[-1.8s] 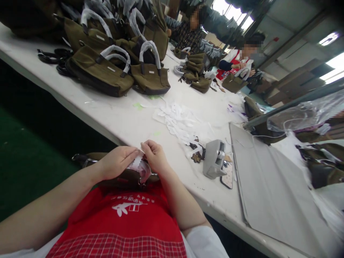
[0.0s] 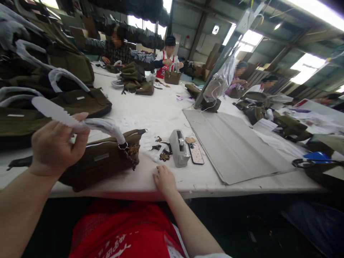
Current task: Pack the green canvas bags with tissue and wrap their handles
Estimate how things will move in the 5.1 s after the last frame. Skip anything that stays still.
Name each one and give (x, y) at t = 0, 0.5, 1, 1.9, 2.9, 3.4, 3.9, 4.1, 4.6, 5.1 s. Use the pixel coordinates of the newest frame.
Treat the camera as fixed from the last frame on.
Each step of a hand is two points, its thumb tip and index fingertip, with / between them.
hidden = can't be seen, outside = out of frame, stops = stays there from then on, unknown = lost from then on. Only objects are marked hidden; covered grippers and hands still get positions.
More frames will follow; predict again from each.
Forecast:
olive green canvas bag with white-wrapped handles: (92, 159) (86, 163) (86, 163) (86, 163) (96, 156) stops
leopard-print bear charm: (133, 156) (130, 162) (130, 162) (124, 161) (128, 171) (129, 170) (128, 173) stops
left hand: (89, 129)/(81, 115) (109, 196)/(116, 181) (137, 199)/(132, 212) (123, 163)/(123, 160) (126, 160)/(128, 163) (126, 160)/(125, 161) (125, 164)/(127, 162) stops
right hand: (155, 174)/(157, 169) (158, 184)/(157, 186) (171, 193)/(168, 195) (131, 157)/(130, 162) (128, 169)/(126, 175) (139, 164)/(135, 169) (141, 164)/(137, 165) stops

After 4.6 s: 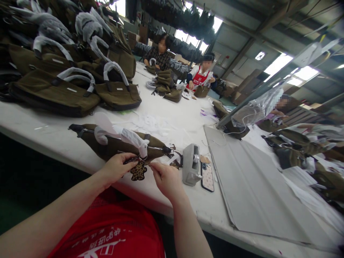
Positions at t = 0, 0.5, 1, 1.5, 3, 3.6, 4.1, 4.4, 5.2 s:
leopard-print bear charm: (139, 171) (138, 171) (138, 172) (138, 174) (138, 174) (138, 173) (143, 174) (136, 169) (136, 165)
left hand: (141, 162)/(141, 160) (141, 163)/(141, 160) (140, 163)/(141, 161) (140, 165)/(140, 163) (139, 168)/(141, 164) (139, 167)/(140, 167) (137, 164)/(135, 169) (133, 161)/(131, 165) (140, 165)/(140, 160)
right hand: (153, 168)/(147, 167) (154, 170)/(148, 168) (152, 168)/(146, 165) (147, 165)/(142, 167) (153, 162)/(150, 166) (142, 167)/(139, 170) (145, 165)/(142, 170) (144, 169)/(143, 164) (143, 168)/(142, 176)

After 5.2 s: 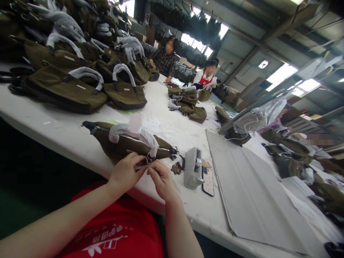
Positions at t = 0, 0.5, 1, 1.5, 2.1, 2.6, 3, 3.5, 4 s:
leopard-print bear charm: (142, 166) (145, 176) (135, 175) (133, 179) (141, 168) (142, 165) (146, 165) (146, 168) (149, 171)
left hand: (146, 165)/(146, 161) (149, 168)/(147, 164) (146, 165)/(148, 163) (147, 160)/(148, 162) (140, 148)/(138, 151) (144, 157)/(147, 155) (148, 157)/(152, 155) (154, 157)/(155, 155) (152, 160)/(155, 160)
right hand: (150, 169)/(149, 177) (154, 170)/(154, 178) (154, 171)/(155, 177) (149, 166)/(147, 171) (154, 160)/(152, 158) (155, 155)/(154, 157) (157, 154)/(156, 157) (159, 155)/(159, 156) (156, 158)/(152, 159)

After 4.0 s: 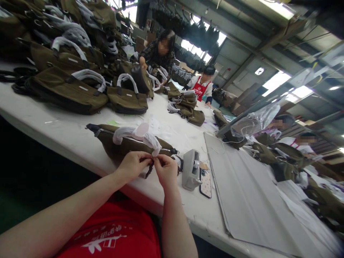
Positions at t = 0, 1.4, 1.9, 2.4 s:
olive green canvas bag with white-wrapped handles: (129, 146) (133, 150) (136, 150) (133, 149)
leopard-print bear charm: (148, 171) (157, 174) (159, 176) (156, 176)
left hand: (152, 160)/(155, 160) (161, 162)/(155, 163) (163, 164)/(155, 167) (157, 163)/(153, 164)
right hand: (156, 159)/(152, 159) (165, 161)/(163, 163) (164, 161)/(161, 165) (164, 161)/(160, 165)

